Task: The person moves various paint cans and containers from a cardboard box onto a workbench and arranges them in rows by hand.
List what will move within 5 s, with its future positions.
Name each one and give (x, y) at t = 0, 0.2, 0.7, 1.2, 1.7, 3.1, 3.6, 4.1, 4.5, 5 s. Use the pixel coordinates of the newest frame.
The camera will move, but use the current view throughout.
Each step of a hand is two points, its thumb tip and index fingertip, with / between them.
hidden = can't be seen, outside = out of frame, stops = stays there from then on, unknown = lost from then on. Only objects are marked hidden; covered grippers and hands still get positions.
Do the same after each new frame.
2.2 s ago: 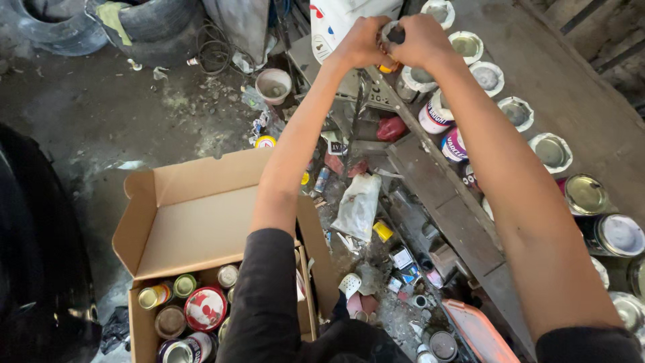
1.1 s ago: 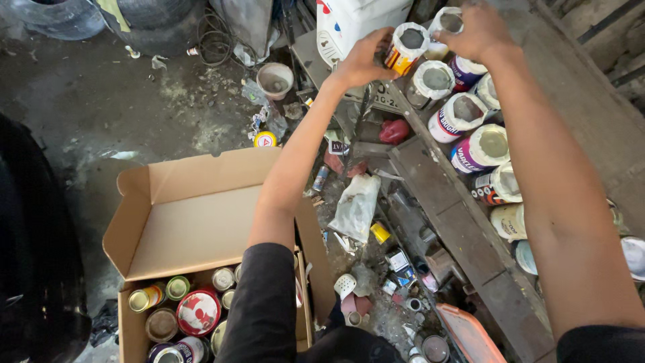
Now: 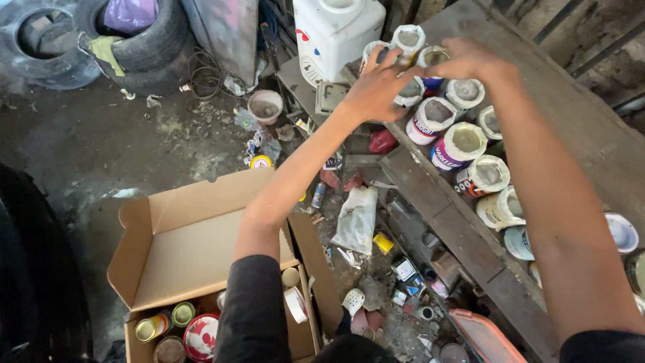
green can with pale lavender lid: (619, 233) (619, 233) (619, 233) (619, 233) (619, 233) (575, 188) (564, 177) (555, 174) (548, 173) (548, 173)
large can with olive-gold lid: (638, 272) (638, 272) (638, 272) (638, 272) (638, 272) (638, 272) (638, 272) (629, 233) (619, 227) (619, 227)
left hand: (401, 112)/(418, 68) (400, 109)/(408, 66) (411, 114)/(432, 65) (444, 128)/(476, 86) (486, 127)/(514, 84) (570, 234)/(612, 203) (590, 248)/(632, 214) (626, 270)/outside outside outside
right hand: (421, 75)/(442, 52) (424, 71)/(442, 52) (443, 70)/(470, 32) (472, 89)/(486, 54) (470, 103)/(474, 84) (570, 214)/(579, 188) (571, 212)/(577, 188) (616, 248)/(632, 212) outside outside

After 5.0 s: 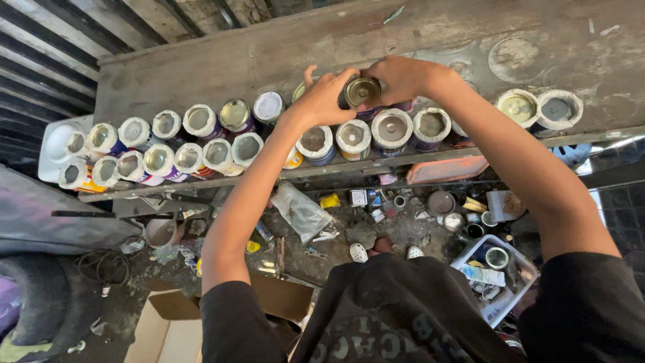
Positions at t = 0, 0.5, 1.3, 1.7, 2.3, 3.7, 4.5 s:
blue and magenta can with gold lid: (362, 93) (337, 94) stops
red can with brownish lid: (399, 84) (404, 82) (400, 85) (404, 85) (386, 96) stops
yellow tub with purple label: outside outside outside outside outside outside (265, 262)
left hand: (358, 115)/(358, 76) (380, 105)/(389, 64) (393, 104)/(392, 70) (395, 99)/(394, 70) (313, 246)/(295, 229) outside (290, 267)/(243, 240)
right hand: (366, 112)/(365, 83) (410, 107)/(397, 68) (408, 109)/(398, 89) (411, 109)/(400, 81) (391, 125)/(380, 99) outside (288, 274)/(265, 241)

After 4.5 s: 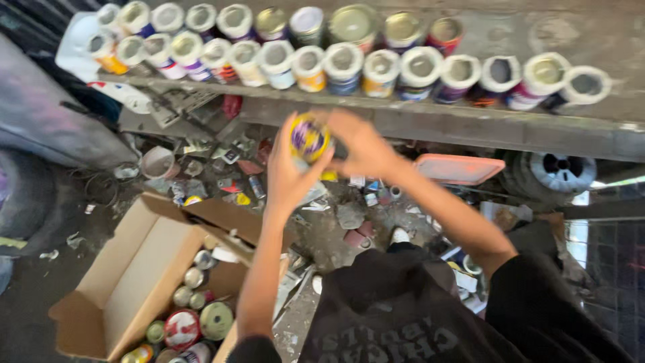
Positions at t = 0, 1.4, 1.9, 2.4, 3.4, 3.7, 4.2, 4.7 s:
yellow tub with purple label: (309, 137) (500, 21) (494, 30) (491, 34) (491, 37) (494, 37) (493, 40) (490, 42)
left hand: (330, 151)/(294, 113) (488, 49)/(473, 31) (488, 59)/(474, 28) (469, 68)/(475, 35) (472, 64)/(485, 34) (477, 64)/(485, 33) (479, 66)/(476, 36) (482, 63)/(479, 32)
right hand: (323, 164)/(314, 118) (485, 60)/(490, 19) (499, 66)/(485, 25) (489, 60)/(486, 32) (504, 57)/(494, 31) stops

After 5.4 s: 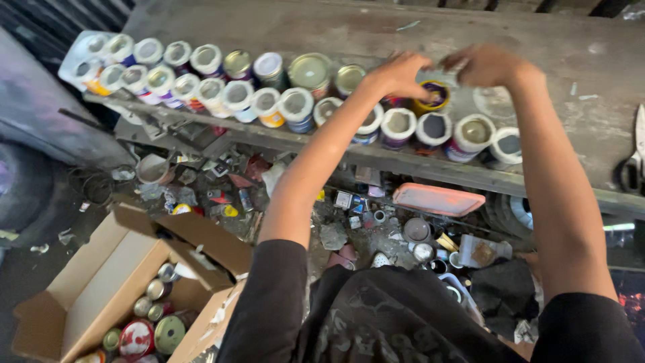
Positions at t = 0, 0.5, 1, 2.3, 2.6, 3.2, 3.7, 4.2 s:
small dark blue can with silver rim: (168, 272) (168, 272) (164, 291) (142, 281) (146, 245) (413, 174) (545, 133) (525, 143)
left hand: (429, 100)/(428, 68) (222, 213)/(206, 191) (102, 360)/(80, 355) (146, 297)/(122, 281) (156, 265)/(130, 243) (411, 207)/(403, 168) (537, 167)/(556, 120) (504, 163)/(530, 127)
right hand: (458, 81)/(443, 65) (224, 184)/(219, 171) (142, 309)/(136, 295) (125, 312)/(115, 291) (133, 287)/(133, 256) (402, 223)/(438, 170) (536, 164)/(567, 135) (526, 173)/(536, 135)

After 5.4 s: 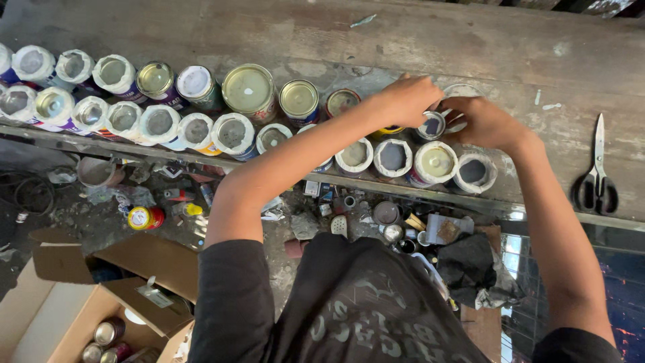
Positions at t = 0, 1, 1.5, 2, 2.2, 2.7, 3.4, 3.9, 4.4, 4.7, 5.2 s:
small dark blue can with silver rim: (430, 125) (429, 120) (445, 120) stops
small yellow can with gold lid: outside outside outside outside outside outside outside outside (60, 312) (322, 215) (579, 127)
left hand: (421, 116)/(430, 107) (420, 116)/(430, 108) (420, 114)/(432, 94) (358, 64)/(346, 42) (297, 106)/(279, 86) (78, 326)/(46, 319) outside outside (120, 248)/(89, 231) (335, 179)/(318, 134) (552, 125)/(566, 80)
right hand: (446, 141)/(436, 112) (449, 138)/(436, 111) (455, 124)/(440, 107) (385, 72)/(387, 55) (318, 100)/(311, 80) (86, 276)/(74, 259) outside outside (116, 261)/(101, 235) (343, 177)/(336, 143) (561, 136)/(577, 99)

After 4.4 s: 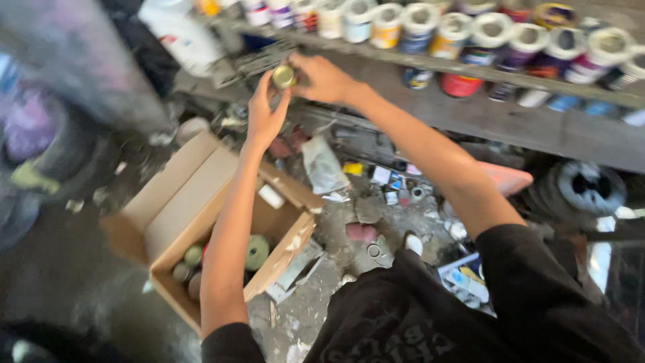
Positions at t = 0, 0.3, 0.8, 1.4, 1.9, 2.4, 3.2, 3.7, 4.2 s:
small yellow can with gold lid: (283, 77) outside outside outside outside outside outside outside outside
dark gray can with taped rim: (634, 64) (634, 64) (634, 64) (634, 64) (634, 64) outside outside outside outside
left hand: (288, 91)/(272, 70) (506, 23)/outside outside outside outside/(644, 28) outside outside (631, 105)/(642, 78) (634, 101)/outside
right hand: (289, 93)/(287, 67) (512, 23)/outside outside outside outside outside outside outside outside

